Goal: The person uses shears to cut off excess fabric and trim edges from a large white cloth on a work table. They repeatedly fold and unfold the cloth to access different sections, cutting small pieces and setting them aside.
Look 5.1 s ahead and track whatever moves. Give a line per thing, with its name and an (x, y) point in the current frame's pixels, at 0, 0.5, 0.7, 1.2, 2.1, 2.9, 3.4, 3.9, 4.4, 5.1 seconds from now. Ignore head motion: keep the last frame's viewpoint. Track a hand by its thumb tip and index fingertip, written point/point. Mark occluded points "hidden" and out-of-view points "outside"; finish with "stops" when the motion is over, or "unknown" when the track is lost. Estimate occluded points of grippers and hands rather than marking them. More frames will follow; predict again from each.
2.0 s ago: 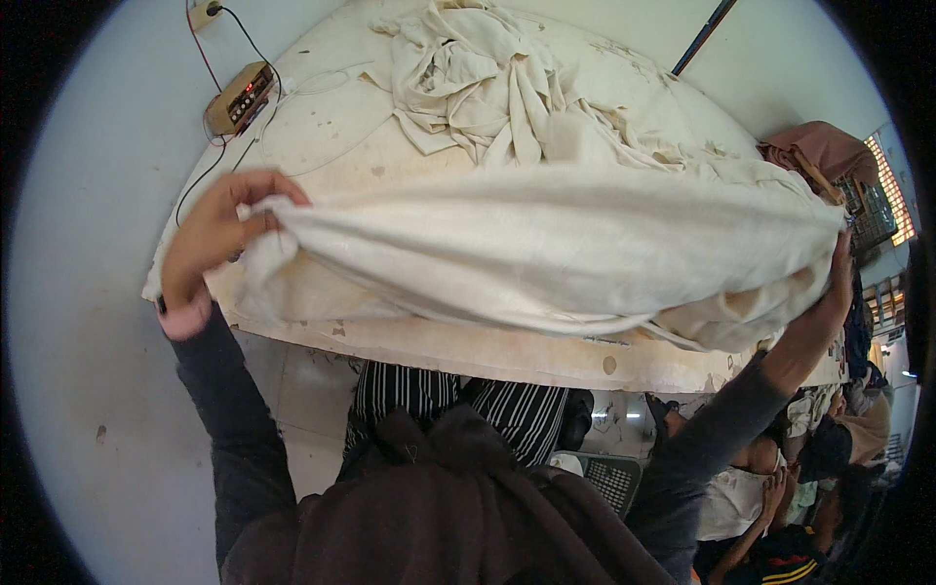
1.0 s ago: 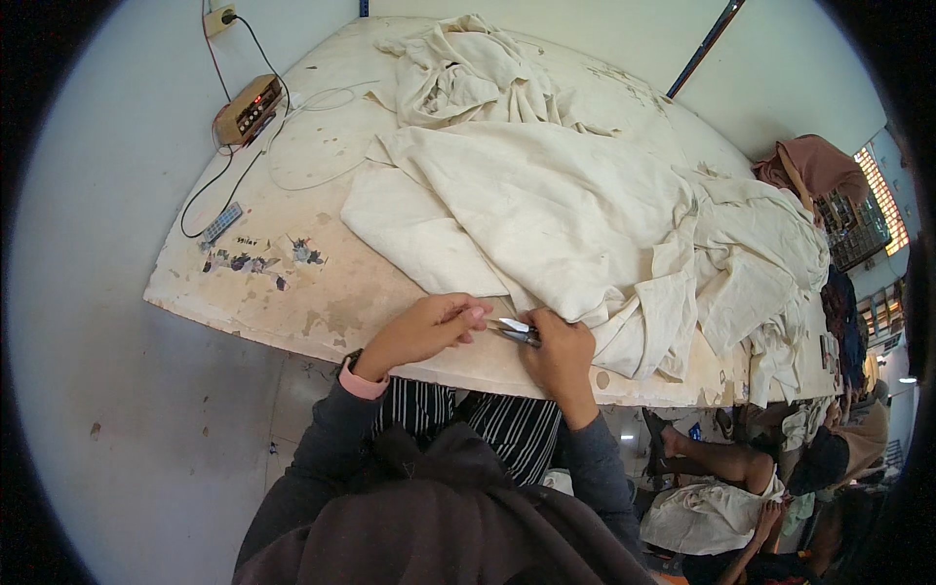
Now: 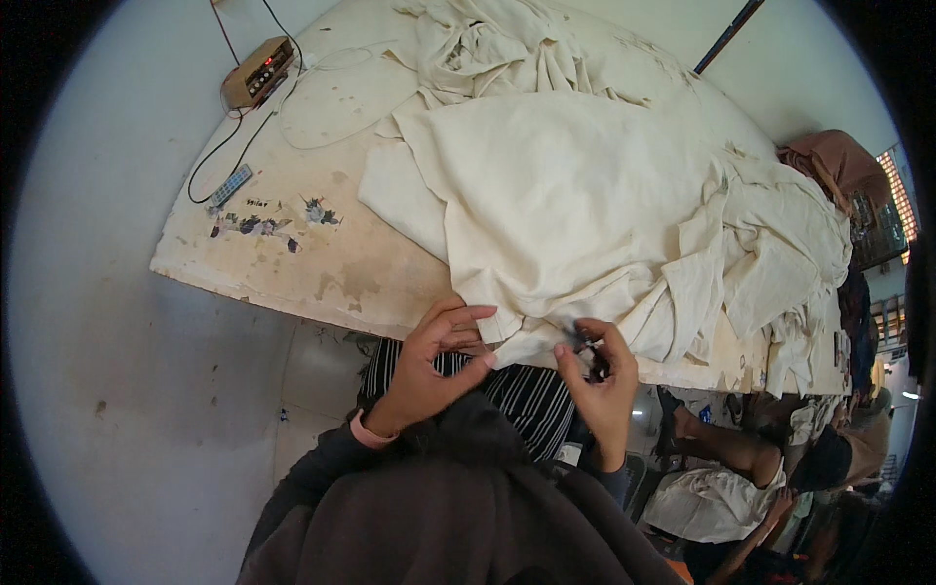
large white cloth garment: (563, 219) (564, 217) (569, 218) (565, 218) (562, 216) (558, 215) (506, 237) (491, 247) (497, 249) (496, 236)
small black thread snips: (589, 348) (539, 354) (535, 354) (528, 364) (524, 352) (528, 353) (488, 399) (560, 375) (574, 398) (474, 374)
left hand: (492, 358)/(489, 308) (511, 358)/(511, 297) (514, 361)/(521, 302) (506, 368)/(523, 303) (476, 317)/(479, 283) (471, 322)/(467, 277) (232, 208)/(225, 179) (422, 315)/(437, 301) (458, 342)/(459, 330) (420, 261)/(420, 255)
right hand: (557, 349)/(576, 328) (528, 360)/(551, 362) (526, 355)/(549, 367) (518, 370)/(545, 375) (507, 354)/(526, 337) (515, 358)/(539, 339) (495, 414)/(484, 378) (545, 382)/(542, 336) (560, 401)/(555, 360) (482, 387)/(470, 347)

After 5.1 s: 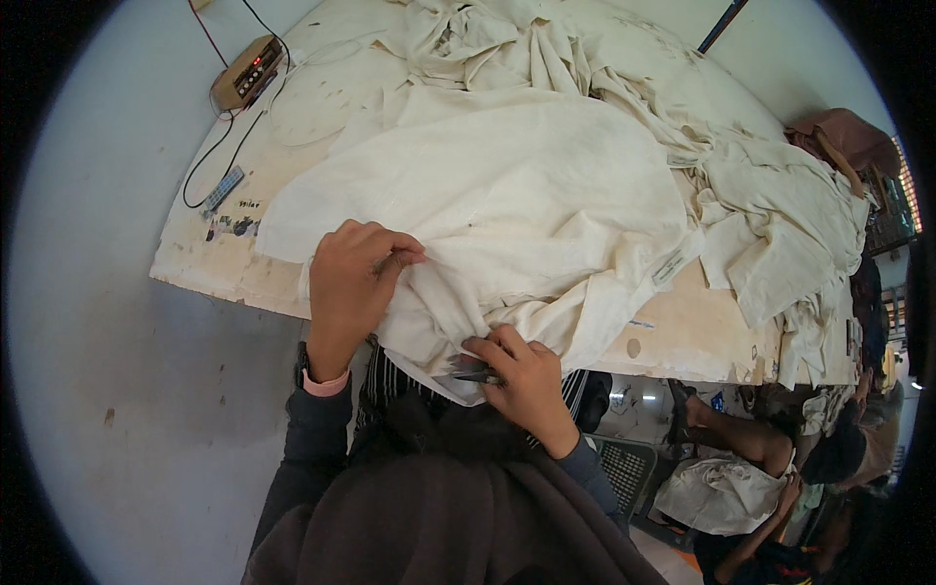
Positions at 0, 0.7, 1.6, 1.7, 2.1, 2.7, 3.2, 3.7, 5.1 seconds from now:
small black thread snips: (472, 370) (477, 371) (478, 369) (479, 370) (501, 371) (511, 350) (542, 364) (525, 337) (665, 320)
left hand: (410, 256)/(411, 251) (409, 295)/(406, 285) (452, 314)/(450, 297) (445, 314)/(440, 306) (446, 298)/(453, 291) (463, 293)/(470, 282) (490, 324)/(476, 313) (493, 321)/(482, 305) (350, 229)/(337, 226)
right hand: (482, 383)/(468, 342) (480, 381)/(466, 341) (477, 371)/(469, 343) (477, 376)/(468, 341) (471, 378)/(486, 343) (495, 344)/(517, 340) (523, 359)/(547, 356) (509, 339)/(534, 333) (624, 307)/(653, 300)

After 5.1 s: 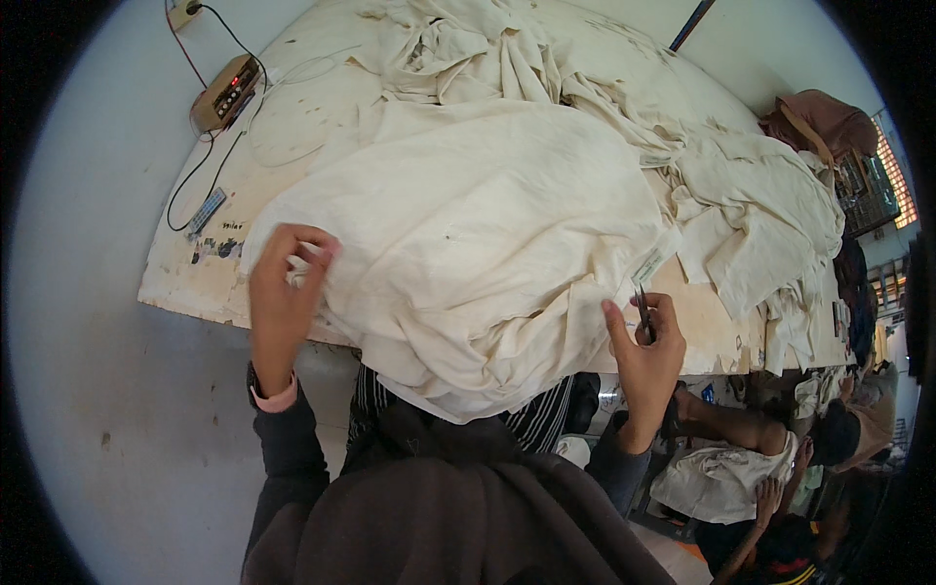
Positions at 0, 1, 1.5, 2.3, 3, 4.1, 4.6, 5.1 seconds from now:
large white cloth garment: (465, 249) (467, 257) (464, 249) (465, 249) (563, 267) (558, 244) (549, 252) (555, 247)
small black thread snips: (645, 317) (571, 343) (616, 242) (624, 259) (843, 358) (570, 212) (565, 275) (536, 259)
left hand: (331, 246)/(319, 243) (420, 306)/(426, 278) (473, 347)/(476, 331) (410, 274)/(411, 251) (364, 262)/(376, 237) (473, 236)/(480, 219) (432, 222)/(431, 200) (453, 261)/(428, 219)
right hand: (604, 308)/(633, 298) (530, 330)/(542, 298) (579, 235)/(580, 221) (576, 245)/(592, 232) (848, 324)/(859, 326) (555, 209)/(554, 189) (554, 276)/(545, 255) (496, 259)/(496, 234)

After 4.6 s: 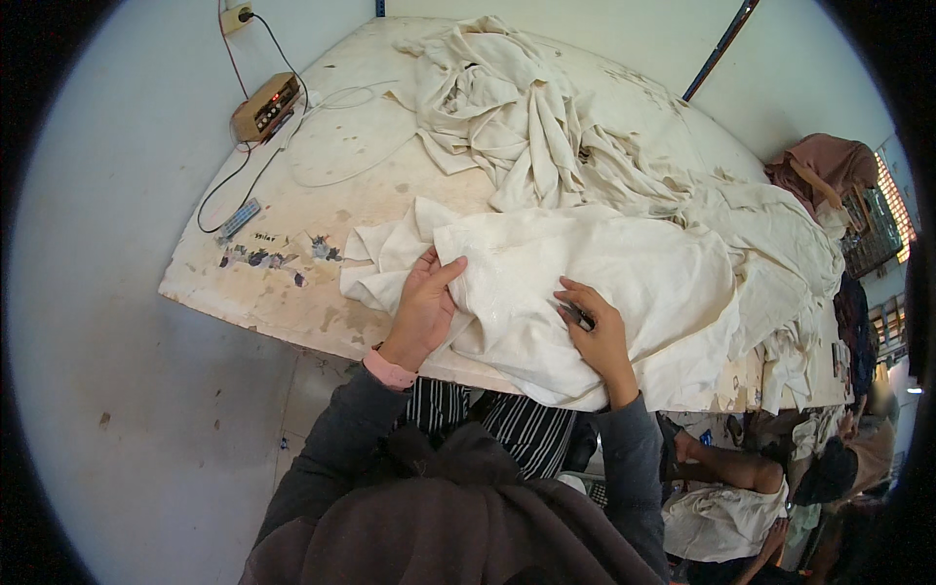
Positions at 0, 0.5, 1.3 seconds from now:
small black thread snips: (576, 314) (553, 297) (607, 142)
left hand: (460, 257)/(458, 237) (478, 294)/(457, 253) (478, 328)/(458, 289)
right hand: (565, 315)/(559, 295) (517, 295)/(519, 272) (590, 134)/(608, 117)

